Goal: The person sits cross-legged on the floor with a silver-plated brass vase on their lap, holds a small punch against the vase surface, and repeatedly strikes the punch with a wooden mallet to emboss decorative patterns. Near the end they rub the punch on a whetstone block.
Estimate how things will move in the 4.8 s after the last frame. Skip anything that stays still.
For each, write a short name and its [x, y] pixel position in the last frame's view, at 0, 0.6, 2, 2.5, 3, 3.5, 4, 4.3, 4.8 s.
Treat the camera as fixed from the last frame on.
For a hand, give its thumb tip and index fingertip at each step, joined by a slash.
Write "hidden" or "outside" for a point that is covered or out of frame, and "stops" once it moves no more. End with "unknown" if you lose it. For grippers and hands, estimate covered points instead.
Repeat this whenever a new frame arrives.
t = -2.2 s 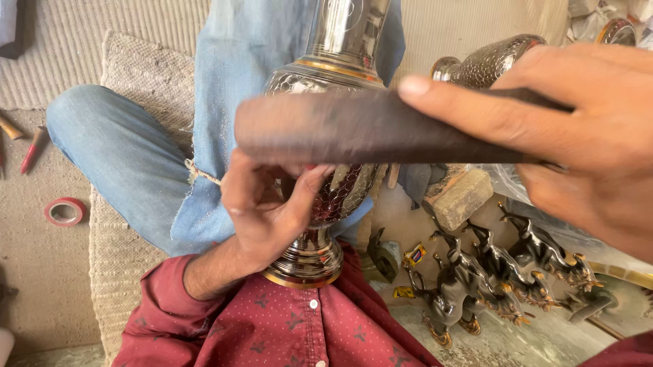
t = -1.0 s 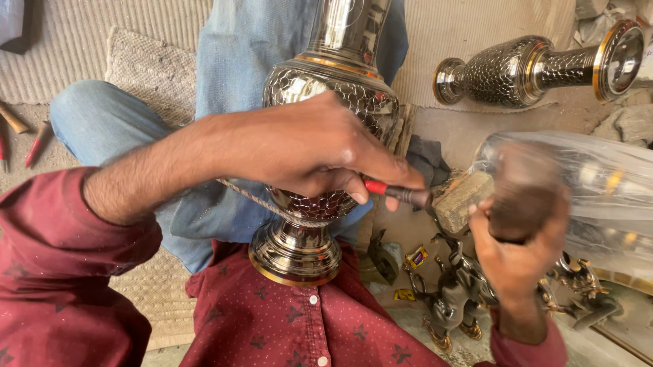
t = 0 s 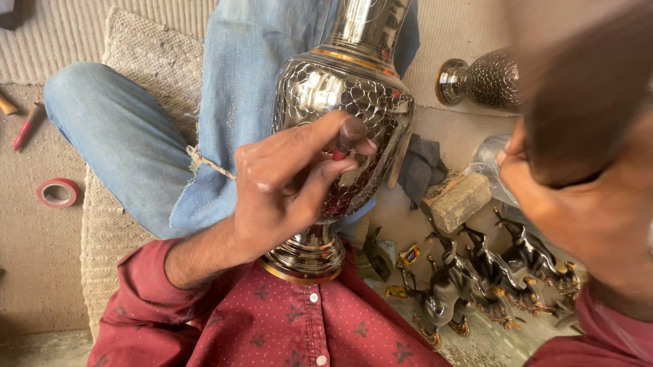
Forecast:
dark wooden mallet: [576, 87] [410, 111] [419, 82] [519, 62] [439, 131] [409, 91] [486, 97] [563, 170] [520, 112]
metal punch with red grip: [344, 145] [319, 157] [314, 143] [338, 139] [344, 162] [310, 143] [346, 127] [395, 164] [369, 147]
left hand: [343, 155]/[349, 122] [335, 161]/[306, 135] [333, 159]/[300, 120] [343, 159]/[334, 116] [351, 175]/[367, 147] [335, 153]/[305, 117] [353, 153]/[346, 95] [376, 177]/[427, 142] [346, 157]/[383, 118]
right hand: [510, 158]/[544, 87] [540, 134]/[442, 48] [541, 116]/[492, 34] [543, 144]/[464, 65] [527, 160]/[518, 132] [523, 134]/[457, 43] [525, 153]/[573, 82] [498, 198]/[570, 174] [513, 172]/[559, 100]

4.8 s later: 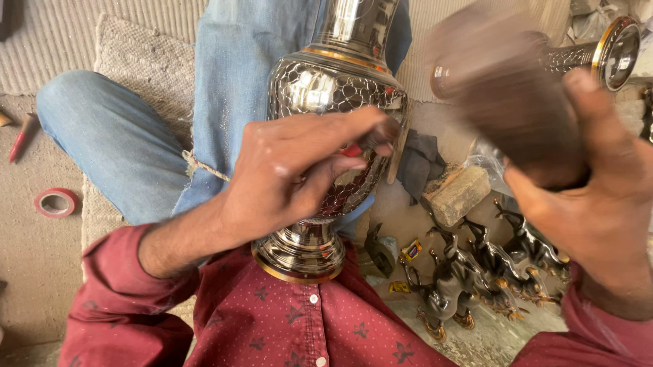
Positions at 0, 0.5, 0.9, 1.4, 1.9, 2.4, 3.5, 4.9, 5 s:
dark wooden mallet: [515, 102] [580, 78] [497, 105] [491, 115] hidden hidden hidden hidden hidden
metal punch with red grip: [363, 144] [323, 133] [378, 143] [319, 301] [379, 332] hidden [197, 216] [213, 181] [216, 177]
large silver-plated vase: [335, 114] [335, 114] [335, 114] [335, 114] [335, 114] [317, 113] [350, 159] [357, 154] [361, 154]
left hand: [341, 154]/[376, 114] [348, 142]/[321, 96] [362, 161]/[390, 115] [308, 341]/[339, 339] [331, 321]/[368, 322] [190, 149]/[202, 130] [228, 204]/[222, 208] [216, 196]/[219, 164] [218, 197]/[219, 160]
right hand: [510, 163]/[553, 89] [506, 137]/[527, 73] [512, 158]/[573, 92] [441, 142]/[503, 109] [364, 182]/[389, 155] [336, 153]/[313, 134] [303, 287]/[310, 248] [303, 312]/[300, 270] [303, 315]/[299, 269]

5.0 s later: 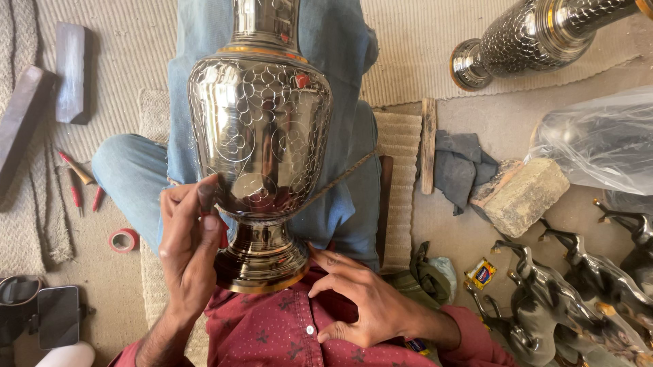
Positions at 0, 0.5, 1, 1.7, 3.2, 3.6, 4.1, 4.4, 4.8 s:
dark wooden mallet: hidden hidden hidden [447, 184] [476, 143] [398, 142] [442, 91] [353, 103] [384, 96]
metal punch with red grip: [208, 199] [223, 208] [185, 169] [347, 140] [339, 143] [343, 148] [291, 138] [269, 149] [279, 139]
large silver-plated vase: [261, 135] [266, 135] [274, 110] stops
left hand: [210, 217]/[211, 183] [220, 224]/[220, 201] [211, 184]/[181, 145] [332, 157]/[369, 114] [326, 165]/[362, 125] [323, 162]/[361, 119] [291, 148]/[295, 111] [273, 160]/[261, 141] [298, 149]/[272, 115]
right hand: [321, 343]/[316, 291] [319, 337]/[312, 288] [380, 194]/[389, 175] [403, 235]/[419, 193] [412, 193]/[488, 159] [410, 190]/[444, 161] [454, 144]/[476, 79] [457, 152]/[457, 87] [449, 139]/[450, 60]

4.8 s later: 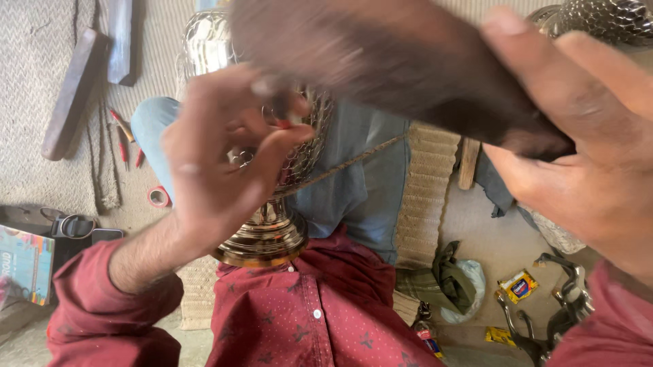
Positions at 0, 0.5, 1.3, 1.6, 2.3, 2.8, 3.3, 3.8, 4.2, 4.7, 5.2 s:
dark wooden mallet: [403, 66] [560, 140] [465, 201] [446, 167] [541, 87] [363, 98] [472, 96] [525, 116] [505, 170] [450, 124] [537, 126]
metal punch with red grip: [278, 110] [339, 119] [360, 175] [359, 159] [309, 117] [273, 141] [325, 121] [350, 134] [362, 168] [345, 133] [274, 134]
left hand: [302, 124]/[268, 82] [325, 134]/[358, 90] [340, 188]/[408, 175] [339, 174]/[396, 146] [296, 128]/[308, 90] [276, 133]/[260, 126] [311, 134]/[324, 107] [331, 153]/[374, 111] [337, 181]/[403, 159] [324, 147]/[358, 106] [274, 142]/[271, 119]
right hand: [484, 126]/[486, 18] [472, 170]/[573, 139] [388, 203]/[444, 190] [408, 192]/[456, 177] [475, 134]/[511, 59] [462, 133]/[375, 94] [489, 144]/[530, 78] [439, 179]/[516, 132] [400, 198]/[448, 180] [443, 174]/[503, 131] [489, 161]/[515, 113]

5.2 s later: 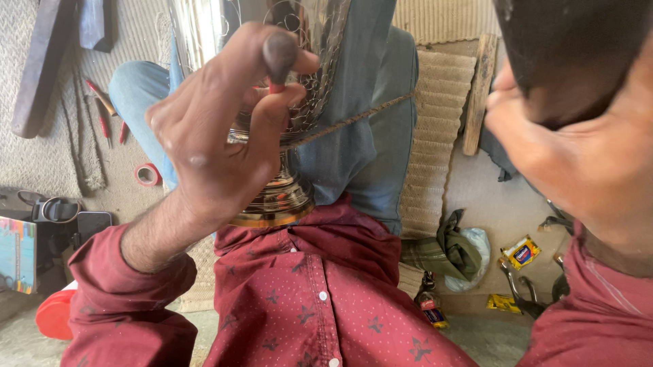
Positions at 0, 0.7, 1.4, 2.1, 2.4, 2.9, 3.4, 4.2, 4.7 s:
dark wooden mallet: [571, 56] [376, 56] [533, 74] [441, 153] [536, 99] [392, 85] [341, 105] [593, 125] [461, 128]
metal punch with red grip: [278, 71] [256, 93] [342, 81] [364, 136] [358, 100] hidden hidden [326, 103] [370, 134]
left hand: [276, 86]/[275, 47] [275, 93]/[221, 56] [318, 94]/[351, 58] [336, 143]/[404, 126] [313, 113]/[360, 75] [278, 106]/[287, 85] [261, 126]/[239, 103] [313, 103]/[332, 90] [314, 128]/[391, 119]
right hand: [512, 105]/[548, 41] [516, 109]/[467, 18] [476, 132]/[572, 70] [397, 170]/[434, 161] [437, 150]/[505, 103] [489, 122]/[538, 41] [506, 156]/[467, 75] [467, 143]/[506, 116] [410, 170]/[471, 144]

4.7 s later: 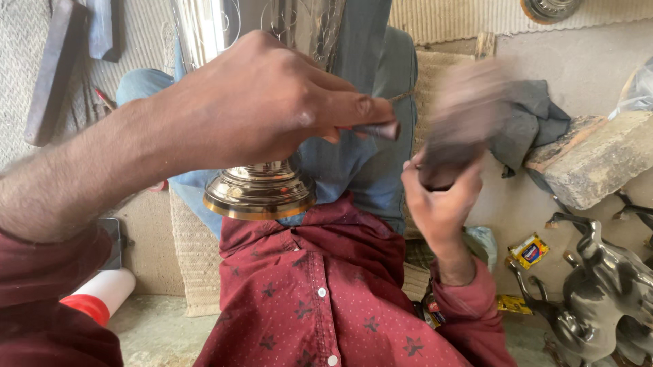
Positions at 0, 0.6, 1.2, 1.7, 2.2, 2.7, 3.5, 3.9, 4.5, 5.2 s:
dark wooden mallet: [461, 124] [467, 211] [549, 121] [389, 103] [378, 198] [595, 148] [460, 180] [520, 110] [506, 99] [429, 197]
metal punch with red grip: [369, 128] [361, 163] [356, 123] [307, 127] [262, 130] [342, 135] [315, 18] [344, 50] [362, 85] [364, 140]
left hand: [314, 124]/[389, 113] [340, 164]/[386, 168] [314, 123]/[360, 99] [286, 115]/[293, 89] [277, 119]/[251, 104] [303, 126]/[334, 118] [309, 56]/outside [327, 81]/outside [337, 107]/[385, 60] [341, 144]/[407, 140]
right hand: [412, 168]/[472, 140] [393, 170]/[435, 162] [436, 157]/[480, 134] [476, 148]/[483, 92] [472, 162]/[445, 118] [464, 158]/[496, 150] [386, 174]/[424, 138] [419, 170]/[477, 123] [427, 151]/[468, 118] [394, 190]/[429, 171]

